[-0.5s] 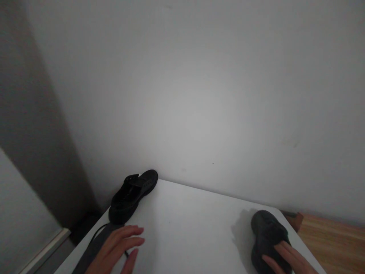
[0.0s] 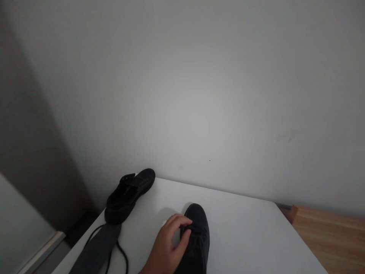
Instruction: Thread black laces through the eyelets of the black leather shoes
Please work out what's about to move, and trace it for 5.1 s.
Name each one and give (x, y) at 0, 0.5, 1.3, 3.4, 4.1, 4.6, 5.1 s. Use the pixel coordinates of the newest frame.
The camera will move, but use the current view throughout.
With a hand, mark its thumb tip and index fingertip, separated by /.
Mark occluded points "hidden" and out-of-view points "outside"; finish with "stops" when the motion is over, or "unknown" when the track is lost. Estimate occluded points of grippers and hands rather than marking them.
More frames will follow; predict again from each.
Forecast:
black leather shoe: (194, 242) (194, 235) (190, 232) stops
left hand: (188, 231)/(193, 226) (188, 239)/(196, 235) (184, 237)/(193, 234) (187, 240)/(190, 241) (179, 229)/(179, 245) (183, 233)/(188, 234) (181, 229)/(183, 233)

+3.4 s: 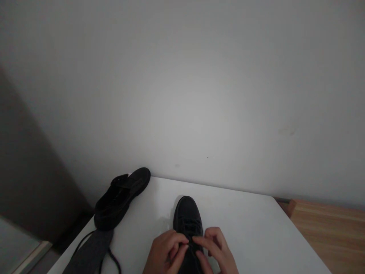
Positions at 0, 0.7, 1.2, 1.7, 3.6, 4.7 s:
left hand: (184, 244)/(188, 245) (175, 233)/(175, 251) (180, 236)/(185, 238) (177, 232)/(180, 237) (176, 226)/(177, 235) (176, 230)/(178, 234)

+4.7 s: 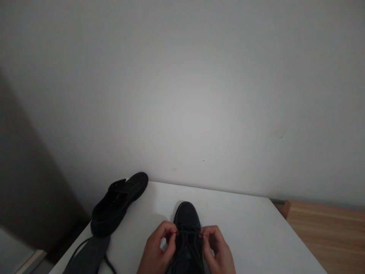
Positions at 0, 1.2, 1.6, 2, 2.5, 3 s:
left hand: (175, 234)/(176, 238) (156, 223)/(159, 230) (159, 217)/(159, 230) (178, 230)/(181, 229) (176, 227)/(178, 231) (175, 229)/(172, 231)
right hand: (202, 234)/(201, 239) (232, 234)/(226, 240) unknown

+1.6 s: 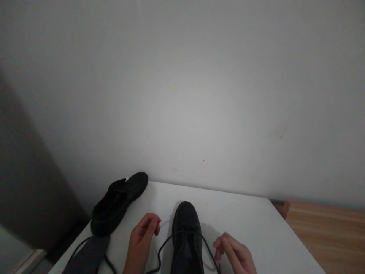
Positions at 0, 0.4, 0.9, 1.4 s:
left hand: (159, 217)/(159, 229) (178, 229)/(181, 229) (176, 226)/(178, 231) (175, 228)/(172, 231)

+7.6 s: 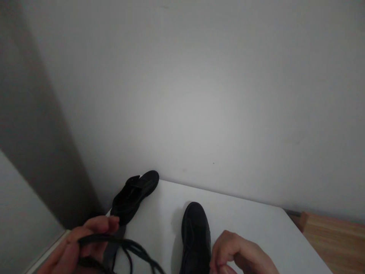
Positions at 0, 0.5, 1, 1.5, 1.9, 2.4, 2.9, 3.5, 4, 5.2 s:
black shoelace: hidden hidden (112, 247) (114, 238) stops

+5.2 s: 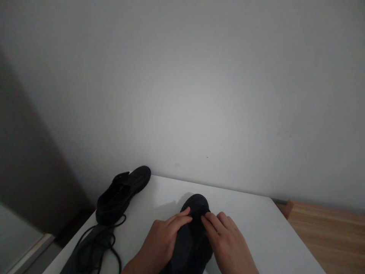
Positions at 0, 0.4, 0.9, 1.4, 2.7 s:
black leather shoe: (190, 236) (186, 242) stops
left hand: (175, 229)/(192, 219) (183, 222)/(191, 230) (181, 221)/(185, 230) (181, 217)/(185, 227) (181, 219)/(186, 227)
right hand: (208, 226)/(198, 219) (197, 258)/(187, 251) (194, 259)/(179, 235) (189, 258)/(178, 241) (187, 245)/(174, 244)

